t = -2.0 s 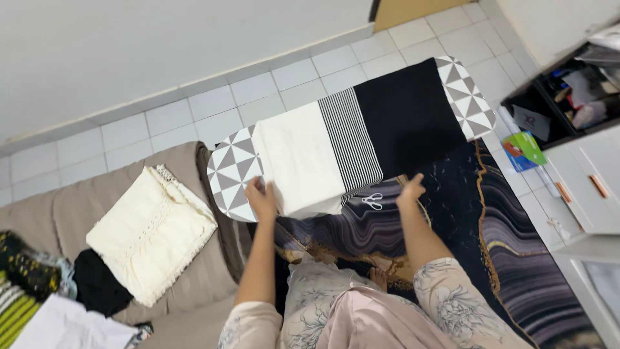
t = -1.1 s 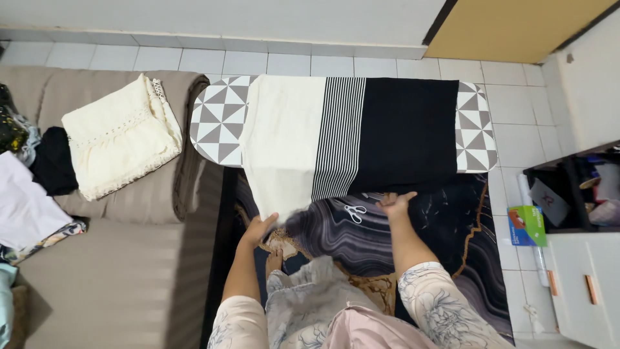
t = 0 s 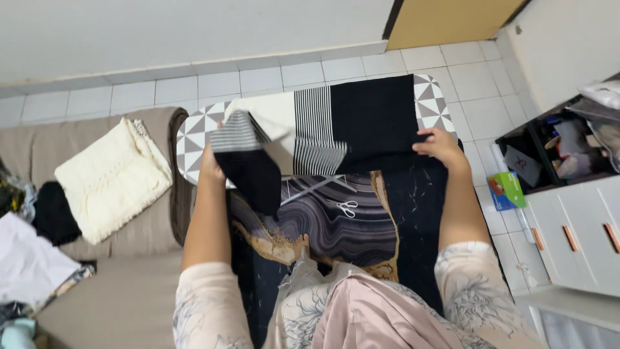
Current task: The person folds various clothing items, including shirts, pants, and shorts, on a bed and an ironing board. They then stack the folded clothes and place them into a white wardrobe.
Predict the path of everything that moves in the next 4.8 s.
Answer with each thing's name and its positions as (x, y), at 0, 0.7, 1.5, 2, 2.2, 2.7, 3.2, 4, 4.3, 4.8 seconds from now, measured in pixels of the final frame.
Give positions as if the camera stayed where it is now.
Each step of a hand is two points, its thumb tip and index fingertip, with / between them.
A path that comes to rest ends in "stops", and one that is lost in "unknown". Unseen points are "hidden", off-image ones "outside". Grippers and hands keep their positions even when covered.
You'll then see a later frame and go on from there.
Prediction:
cream and black striped sweater: (320, 131) (328, 139) (327, 127) (329, 133) (332, 137) (324, 143) (324, 135) (331, 136) stops
left hand: (216, 127)/(231, 129) (243, 146)/(238, 144) (246, 165)/(238, 163) (259, 156)/(251, 152) (259, 155)/(251, 154) (259, 154)/(252, 147) (262, 161)/(265, 156) (261, 170)/(264, 163) (264, 177)/(265, 170) (285, 152)/(281, 150)
right hand: (416, 145)/(417, 135) (418, 136)/(427, 142) (422, 125)/(436, 123) (311, 193)/(303, 178) (302, 173)/(297, 169) (321, 36)/(316, 31) (402, 110)/(398, 104) (411, 131)/(408, 125) (417, 132)/(419, 129) (417, 134)/(425, 129)

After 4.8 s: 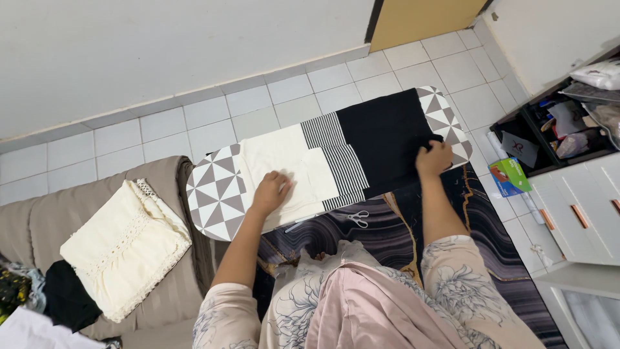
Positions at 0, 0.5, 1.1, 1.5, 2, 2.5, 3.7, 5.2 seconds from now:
cream and black striped sweater: (339, 159) (331, 170) (333, 185) (334, 185) (335, 174) (342, 168) (347, 185) (342, 160)
left hand: (294, 186)/(288, 183) (284, 166)/(280, 158) (255, 152)/(248, 156) (259, 144)/(251, 148) (254, 131)/(251, 134) (248, 144)/(241, 131) (260, 182)/(250, 171) (300, 207)/(284, 201)
right hand: (423, 145)/(430, 139) (400, 134)/(413, 128) (385, 113)/(393, 118) (363, 122)/(371, 127) (374, 110)/(374, 107) (415, 106)/(413, 103) (322, 133)/(328, 136) (294, 186)/(302, 176)

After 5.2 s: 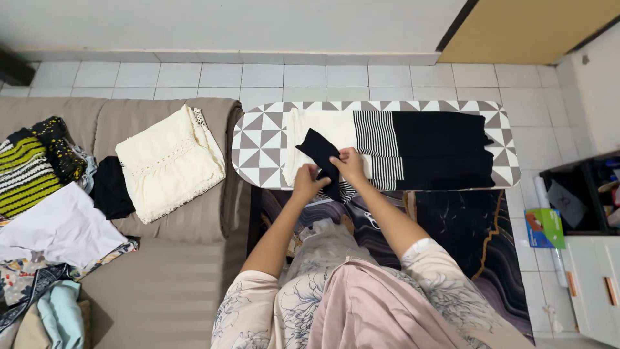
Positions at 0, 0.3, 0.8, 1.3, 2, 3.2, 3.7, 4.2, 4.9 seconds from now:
cream and black striped sweater: (386, 150) (387, 150) (379, 157) (371, 148) (370, 152) (363, 146) (356, 146) (390, 154) (357, 145)
left hand: (328, 181)/(315, 170) (324, 188)/(320, 182) (308, 194)/(305, 188) (283, 182)/(282, 168) (302, 129)/(301, 122) (360, 138)/(352, 120) (442, 170)/(444, 142) (472, 172)/(464, 142) (312, 133)/(333, 118)
right hand: (329, 159)/(340, 153) (333, 158)/(338, 154) (368, 162)/(359, 157) (307, 184)/(303, 191) (459, 144)/(455, 144) (471, 163)/(484, 168) (462, 154)/(452, 153) (461, 154)/(453, 142) (365, 132)/(369, 117)

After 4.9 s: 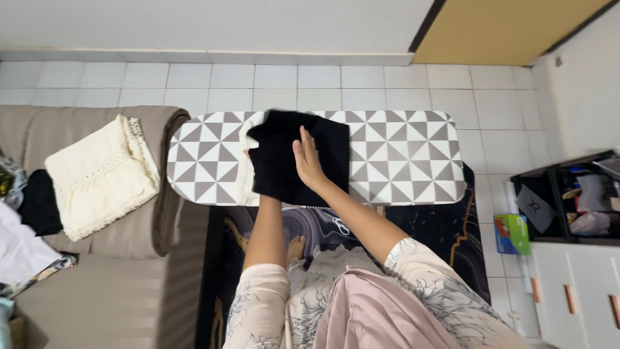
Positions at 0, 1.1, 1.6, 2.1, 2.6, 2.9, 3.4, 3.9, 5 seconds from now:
cream and black striped sweater: (295, 158) (294, 165) (274, 171) (244, 197) (155, 206) (113, 165) (151, 182) (153, 182) (149, 188)
left hand: (246, 150)/(270, 132) (296, 153)/(285, 154) (246, 174)/(264, 158) (216, 223)/(225, 199) (69, 235)/(75, 218) (36, 207)/(45, 199) (96, 218)/(102, 224) (97, 227)/(104, 233) outside
right hand: (302, 144)/(307, 129) (328, 161)/(332, 159) (273, 221)/(265, 198) (280, 188)/(273, 188) (148, 194)/(149, 180) (118, 170)/(123, 155) (156, 171)/(164, 174) (160, 177)/(165, 177) (91, 286)/(94, 252)

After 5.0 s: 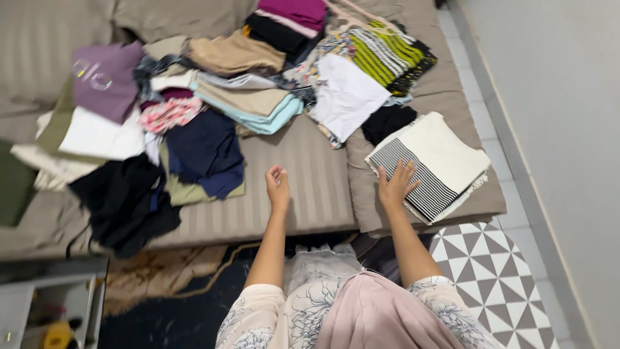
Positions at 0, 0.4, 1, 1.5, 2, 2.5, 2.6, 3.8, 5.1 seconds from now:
light olive folded garment: (60, 121) (60, 121) (60, 121) (60, 121) (50, 106) (72, 104) (71, 97) (142, 184) (428, 328)
white folded garment: (102, 136) (102, 136) (102, 136) (102, 136) (102, 136) (118, 122) (119, 113) (121, 129) (121, 129)
left hand: (284, 171)/(277, 166) (224, 195)/(216, 190) (95, 234)/(91, 232) (43, 239)/(46, 236) (52, 179)/(55, 177) (56, 179)/(62, 178) (52, 181)/(59, 179) (120, 190)/(120, 178) (411, 276)/(426, 261)
right hand: (381, 168)/(402, 159) (321, 158)/(337, 143) (183, 164)/(195, 148) (106, 166)/(105, 154) (80, 154)/(68, 144) (94, 140)/(92, 125) (94, 123)/(91, 109) (180, 188)/(184, 183) outside

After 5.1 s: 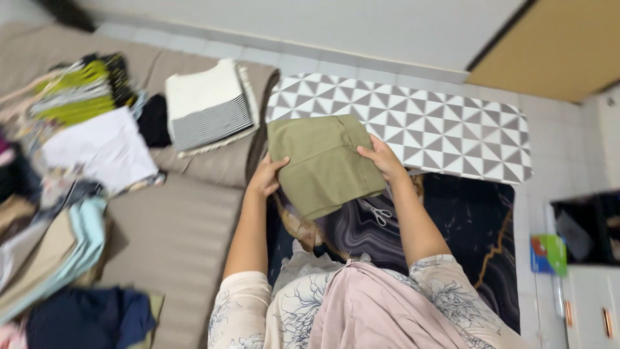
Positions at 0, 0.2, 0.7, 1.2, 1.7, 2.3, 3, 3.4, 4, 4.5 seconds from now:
light olive folded garment: (325, 163) (334, 111) (340, 109) (345, 106) (350, 108) (362, 117) (362, 117) hidden hidden hidden
left hand: (286, 158)/(283, 142) (302, 112)/(299, 95) (306, 120)/(304, 120) (315, 122)/(310, 120) (309, 144)/(301, 137) (209, 229)/(197, 229) outside outside outside outside
right hand: (357, 147)/(355, 133) (374, 119)/(377, 104) (369, 130)/(379, 129) (372, 126)/(382, 120) (378, 127)/(387, 130) (306, 138)/(322, 123) (121, 297)/(112, 285) outside outside outside

